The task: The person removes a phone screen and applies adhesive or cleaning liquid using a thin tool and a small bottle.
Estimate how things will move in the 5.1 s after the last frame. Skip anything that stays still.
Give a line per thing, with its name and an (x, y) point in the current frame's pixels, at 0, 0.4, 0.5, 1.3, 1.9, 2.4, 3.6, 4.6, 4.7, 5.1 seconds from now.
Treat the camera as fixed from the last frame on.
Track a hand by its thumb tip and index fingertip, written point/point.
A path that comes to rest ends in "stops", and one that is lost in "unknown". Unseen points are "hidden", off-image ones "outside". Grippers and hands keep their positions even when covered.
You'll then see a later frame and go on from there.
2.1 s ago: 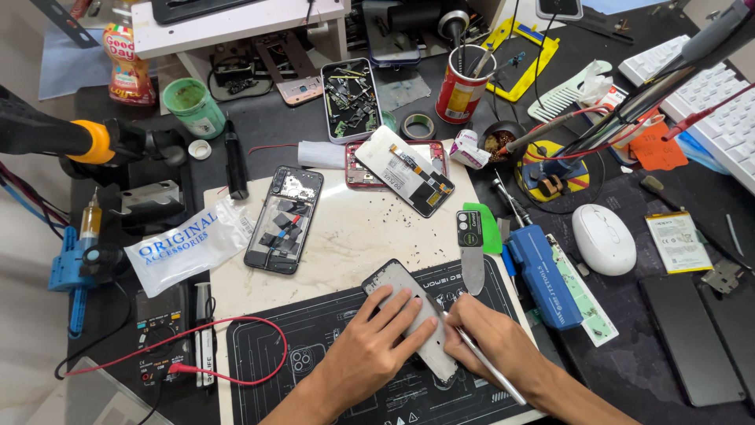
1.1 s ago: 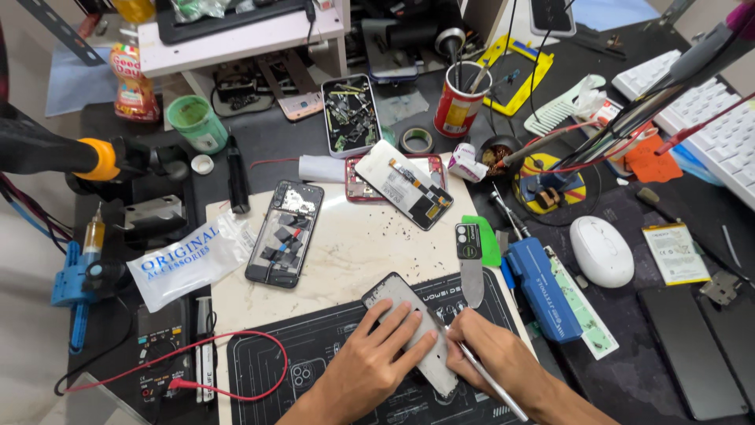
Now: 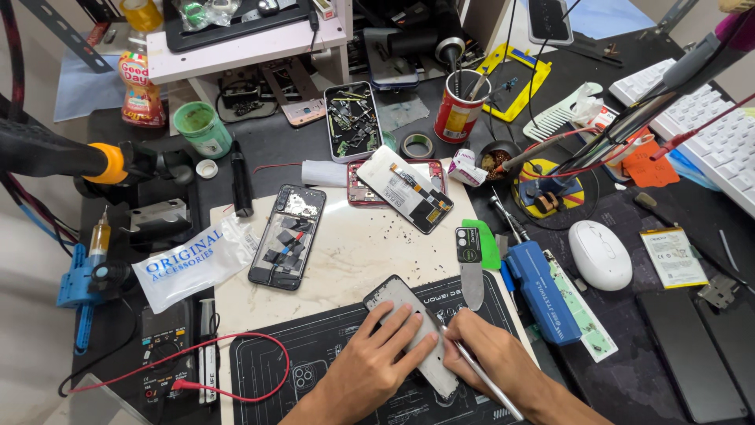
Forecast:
silver craft knife: (479, 371) (481, 372) (480, 371) (475, 365) (475, 363) (470, 361) (476, 342) (474, 355) (476, 358) (479, 360)
right hand: (445, 349)/(453, 336) (445, 349)/(455, 337) (444, 349)/(452, 335) (443, 345)/(453, 333) (444, 345)/(453, 331) (443, 344)/(454, 333) (449, 327)/(453, 313) (443, 339)/(450, 329) stops

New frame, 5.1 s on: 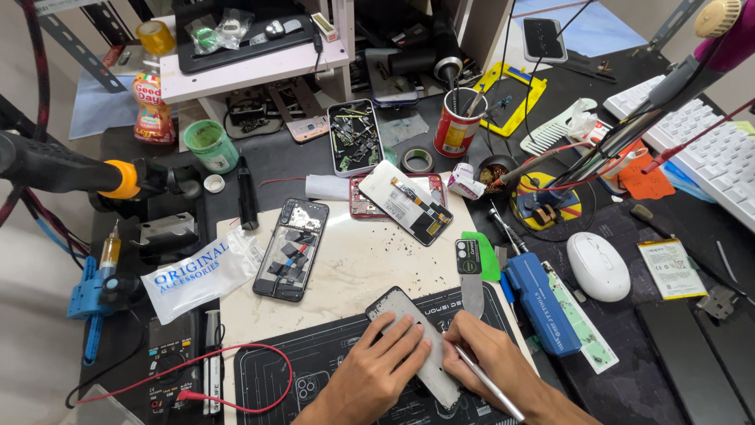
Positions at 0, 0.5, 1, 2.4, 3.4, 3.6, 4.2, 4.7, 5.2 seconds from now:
right hand: (443, 351)/(452, 341) (451, 344)/(457, 334) (460, 353)/(452, 332) (458, 353)/(468, 343) (446, 355)/(451, 343) (442, 358)/(447, 349) (445, 360)/(450, 348) (445, 357)/(450, 347) (440, 355)/(447, 345)

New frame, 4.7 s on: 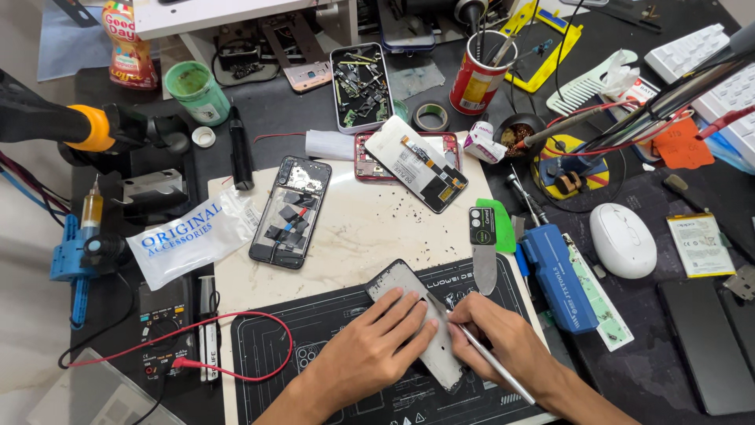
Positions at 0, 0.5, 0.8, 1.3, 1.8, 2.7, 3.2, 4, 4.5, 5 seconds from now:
gray phone frame: (416, 325) (417, 326) (417, 326) (426, 326) (489, 281) (466, 289) (401, 263) (386, 258) (381, 269) (378, 272)
silver craft knife: (480, 348) (479, 345) (476, 340) (453, 290) (464, 311) stops
blue electric glue remover tool: (559, 279) (559, 279) (559, 279) (559, 279) (559, 279) (559, 279) (572, 274) (575, 298) (534, 302) (524, 304)
left hand: (408, 346)/(429, 320) (410, 346)/(430, 320) (411, 346)/(429, 322) (415, 352)/(432, 322) (459, 295)/(497, 265) (428, 228)/(489, 235) (365, 204)/(430, 225) (362, 197)/(414, 218) (369, 199)/(415, 225) (377, 202)/(415, 239)
right hand: (452, 333)/(458, 323) (447, 331)/(455, 321) (451, 327)/(455, 314) (482, 313)/(452, 290) (514, 266)/(489, 248) (516, 283)/(509, 264) (532, 267)/(569, 222) (552, 282)/(537, 248) (509, 323)/(515, 263) (506, 329)/(511, 271)

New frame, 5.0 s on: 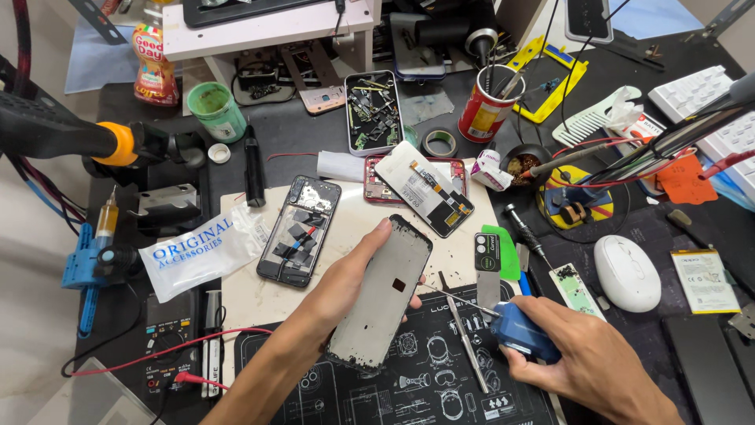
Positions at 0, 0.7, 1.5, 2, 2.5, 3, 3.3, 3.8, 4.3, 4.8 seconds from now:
gray phone frame: (381, 293) (383, 293) (383, 295) (381, 297) (379, 297) (379, 292) (378, 291) (380, 296) (385, 293) (401, 306)
blue electric glue remover tool: (525, 333) (518, 332) (513, 338) (514, 339) (511, 341) (503, 354) (504, 353) (512, 344) (534, 324) (558, 304)
left hand: (383, 225)/(419, 262) (392, 230)/(415, 266) (398, 232)/(419, 270) (393, 232)/(416, 277) (392, 232)/(416, 273) (387, 226)/(413, 271) (384, 224)/(412, 268) (389, 230)/(414, 277) (383, 224)/(415, 265) (410, 256)/(422, 267)
right hand: (507, 357)/(513, 298) (498, 359)/(505, 304) (495, 364)/(500, 309) (497, 364)/(501, 310) (495, 368)/(497, 312) (494, 381)/(495, 328) (495, 380)/(496, 327) (494, 368)/(500, 311) (511, 342)/(519, 291) (532, 307)/(566, 281)

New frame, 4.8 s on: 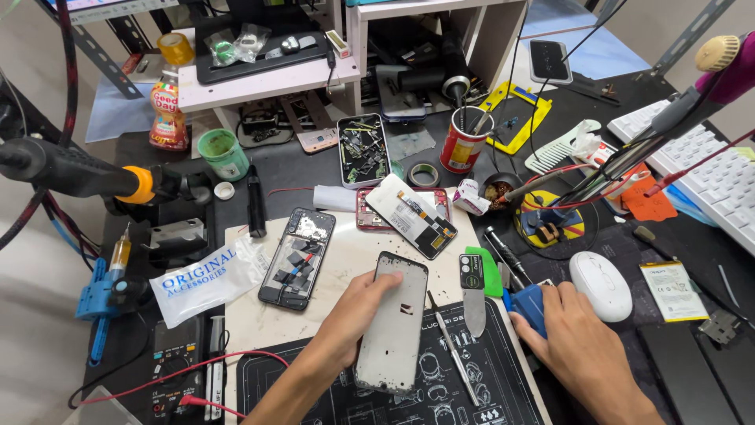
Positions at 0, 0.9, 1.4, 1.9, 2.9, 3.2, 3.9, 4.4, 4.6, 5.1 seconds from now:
gray phone frame: (392, 322) (398, 358) (396, 360) (402, 364) (417, 383) stops
silver craft knife: (453, 349) (441, 347) (482, 337) (491, 351) (478, 393) (467, 398) (469, 402) (465, 404) stops
blue electric glue remover tool: (534, 313) (550, 333) stops
left hand: (398, 274)/(411, 285) (385, 334)/(380, 287) (374, 373)/(391, 338) (377, 374)/(399, 345) (395, 388)/(413, 360) stops
right hand: (514, 319)/(544, 293) (446, 380)/(444, 340) (485, 353)/(490, 326) (477, 366)/(478, 348) (445, 376)/(449, 363) (436, 380)/(446, 372) (437, 383)/(448, 376) stops

